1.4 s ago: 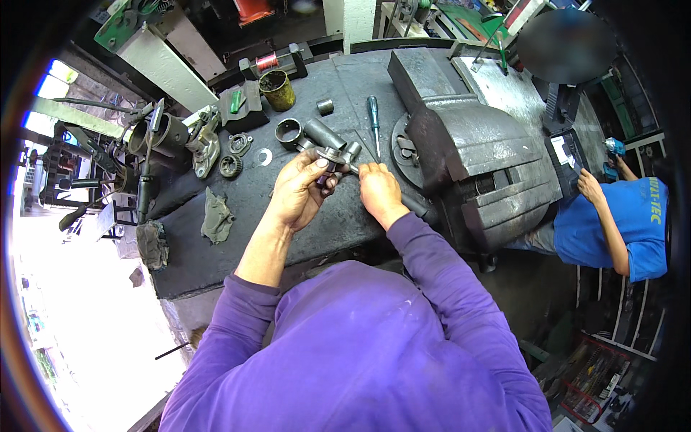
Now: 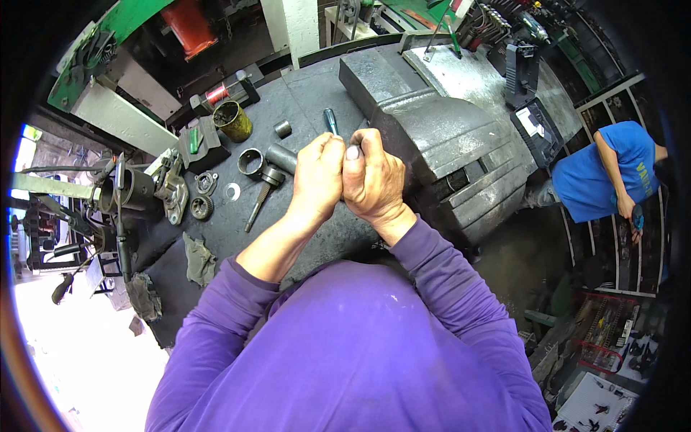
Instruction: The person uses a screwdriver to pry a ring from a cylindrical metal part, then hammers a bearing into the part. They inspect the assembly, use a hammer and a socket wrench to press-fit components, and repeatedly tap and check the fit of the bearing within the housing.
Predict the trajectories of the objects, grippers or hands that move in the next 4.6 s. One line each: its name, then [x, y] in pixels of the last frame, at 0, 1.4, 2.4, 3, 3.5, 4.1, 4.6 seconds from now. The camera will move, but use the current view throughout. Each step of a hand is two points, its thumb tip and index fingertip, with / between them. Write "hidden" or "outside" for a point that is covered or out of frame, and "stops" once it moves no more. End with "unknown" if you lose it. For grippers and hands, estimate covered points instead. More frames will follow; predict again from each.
flanged cylindrical metal part: [348, 157] [333, 177] [325, 183] [293, 187] [295, 187] [299, 200] [281, 207]
ball-peen hammer: hidden hidden [358, 202] [319, 187] [324, 188] [329, 194] [319, 187]
teal-handled screwdriver: [331, 123] [331, 123] [331, 123] [331, 123] [331, 123] [331, 123] [335, 139]
left hand: [339, 138]/[342, 158] [330, 157]/[344, 166] [307, 181]/[326, 173] [270, 200]/[259, 188] [290, 199]/[290, 181] [293, 201]/[278, 187] [273, 205]/[283, 192]
right hand: [343, 155]/[351, 149] [326, 196]/[340, 158] [361, 205]/[363, 188] [320, 171]/[322, 160] [342, 193]/[343, 182] [347, 204]/[349, 192] [346, 157]/[352, 148]

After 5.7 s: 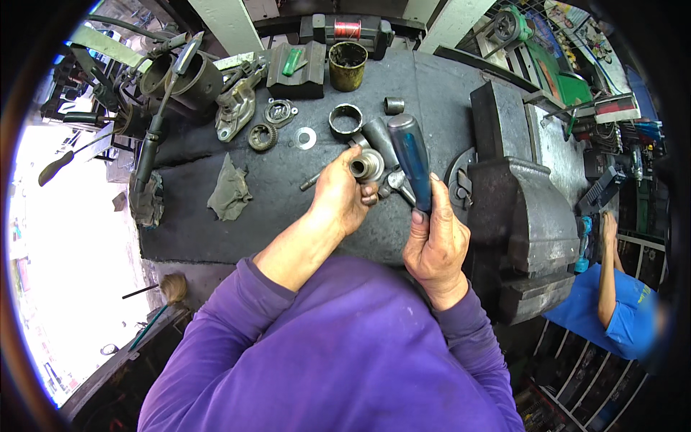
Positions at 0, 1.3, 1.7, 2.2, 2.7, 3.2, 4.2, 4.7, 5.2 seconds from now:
flanged cylindrical metal part: [365, 166] [363, 191] [370, 177] [383, 180] [384, 223] [382, 210] [337, 178] [343, 180] [345, 182]
teal-handled screwdriver: [417, 178] [387, 186] [441, 170] [436, 174] [436, 174] [436, 174] [422, 160] [363, 179] [362, 177]
left hand: [355, 148]/[369, 158] [353, 155]/[372, 168] [351, 150]/[375, 157] [378, 181]/[384, 162] [398, 241]/[386, 208] [390, 212]/[370, 208] [321, 161]/[342, 165] [332, 160]/[342, 168] [333, 160]/[346, 168]
right hand: [412, 206]/[427, 168] [408, 216]/[412, 186] [440, 178]/[455, 164] [383, 191]/[382, 198] [365, 252]/[366, 242] [358, 233]/[362, 229] [428, 170]/[438, 169] [382, 207]/[368, 172] [388, 204]/[385, 173]

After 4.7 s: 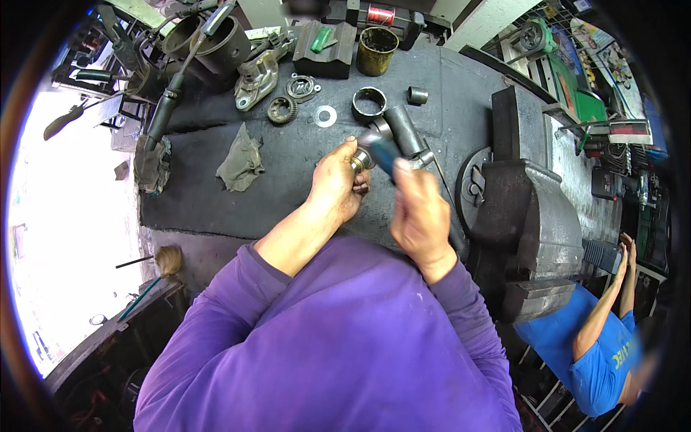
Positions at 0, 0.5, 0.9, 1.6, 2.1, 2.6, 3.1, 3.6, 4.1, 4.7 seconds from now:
flanged cylindrical metal part: [361, 161] [363, 163] [367, 161] [396, 207] [396, 195] [391, 199] [404, 187] [399, 198] [393, 215] [395, 198]
teal-handled screwdriver: [389, 159] [386, 157] [443, 157] stops
left hand: [352, 140]/[362, 149] [354, 140]/[366, 150] [350, 138]/[374, 140] [397, 217]/[407, 177] [404, 199]/[398, 180] [395, 200]/[392, 185] [410, 200]/[411, 170] [413, 211]/[393, 189] [406, 232]/[402, 199] [406, 202]/[387, 187]
right hand: [399, 192]/[390, 154] [406, 189]/[408, 157] [446, 171]/[456, 159] [379, 224]/[380, 212] [380, 208]/[388, 208] [375, 209]/[382, 212] [384, 200]/[387, 190] [377, 217]/[379, 212] [373, 236]/[372, 217] [377, 210]/[385, 210]

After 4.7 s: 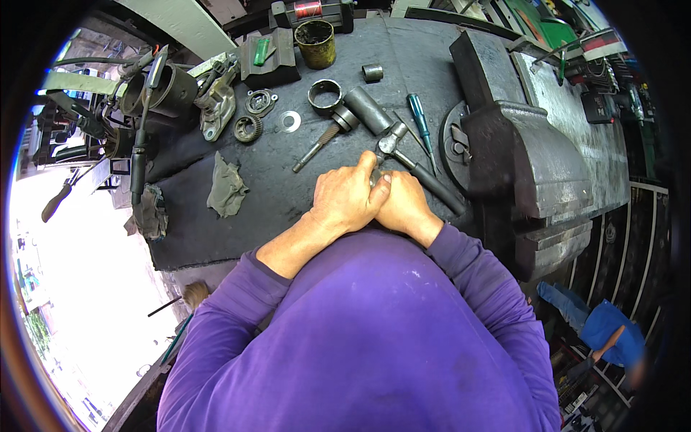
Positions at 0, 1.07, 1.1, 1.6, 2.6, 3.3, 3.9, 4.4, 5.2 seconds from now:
flanged cylindrical metal part: [378, 179] [336, 160] [334, 160] [331, 143] [338, 152] [339, 151] [355, 151] [358, 151] [362, 151]
ball-peen hammer: [413, 166] [413, 166] [413, 166] [413, 166] [395, 155] [396, 152] [393, 172] [391, 186] [391, 186]
left hand: [387, 181]/[366, 171] [324, 140]/[348, 159] [321, 141]/[345, 158] [313, 134]/[339, 146] [324, 135]/[340, 143] [320, 138]/[340, 136] [330, 139]/[351, 134] [339, 128]/[347, 143] [346, 130]/[365, 130]
right hand: [364, 196]/[375, 195] [416, 166]/[427, 153] [425, 160]/[436, 150] [422, 150]/[434, 145] [393, 164]/[391, 151] [394, 164]/[395, 148] [333, 171]/[350, 129] [344, 134]/[356, 126] [336, 166]/[359, 125]

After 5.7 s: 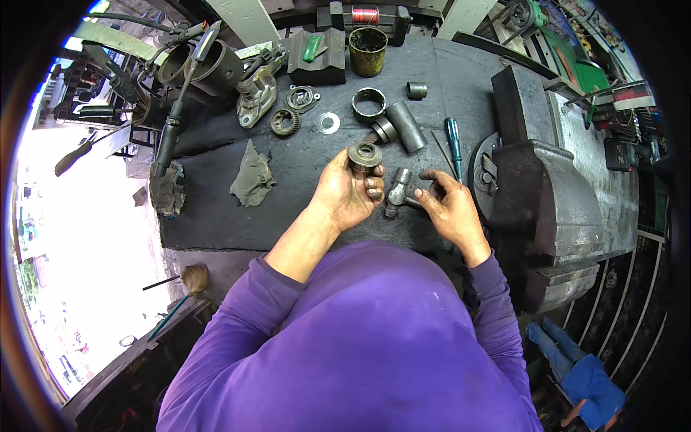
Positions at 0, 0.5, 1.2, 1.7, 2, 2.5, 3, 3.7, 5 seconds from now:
flanged cylindrical metal part: [364, 159] [373, 157] [408, 171] [520, 239] [538, 246] [496, 201] [503, 194] [511, 185] [536, 227]
steel vise handle bar: hidden hidden hidden [498, 298] [498, 298] [498, 298] [498, 298] [498, 298] [560, 299]
left hand: [353, 149]/[373, 157] [357, 146]/[377, 149] [396, 174]/[415, 162] [514, 261]/[525, 221] [532, 260]/[543, 231] [490, 212]/[490, 197] [478, 193]/[480, 171] [502, 193]/[500, 175] [537, 222]/[536, 223]
right hand: [417, 193]/[425, 179] [391, 163]/[389, 142] [429, 177]/[422, 155] [456, 262]/[455, 250] [468, 291]/[468, 281] [454, 287]/[448, 287] [440, 335]/[436, 336] [476, 334]/[466, 334] [539, 326]/[554, 294]

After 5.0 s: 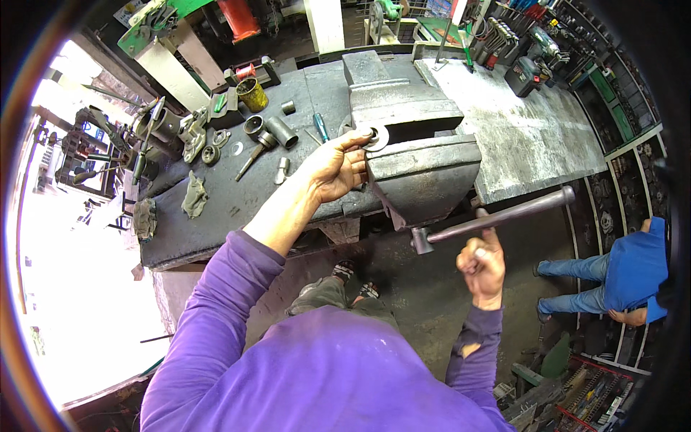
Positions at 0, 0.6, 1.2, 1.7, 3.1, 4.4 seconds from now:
flanged cylindrical metal part: [374, 138] [392, 144] [393, 151] [391, 153] [349, 149] [318, 101]
ball-peen hammer: [292, 176] [292, 176] [299, 184] [370, 184] [439, 141] [417, 104]
steel vise handle bar: [494, 219] [400, 234] stops
left hand: [362, 131]/[378, 138] [386, 141]/[394, 140] [374, 149]/[380, 156] [372, 149]/[400, 154] [343, 160]/[342, 138] [336, 107]/[326, 87]
right hand: [476, 253]/[478, 213] [344, 258]/[339, 237] [307, 195]/[313, 186] [394, 242]/[408, 227] [454, 179]/[473, 158] [437, 137]/[448, 121]

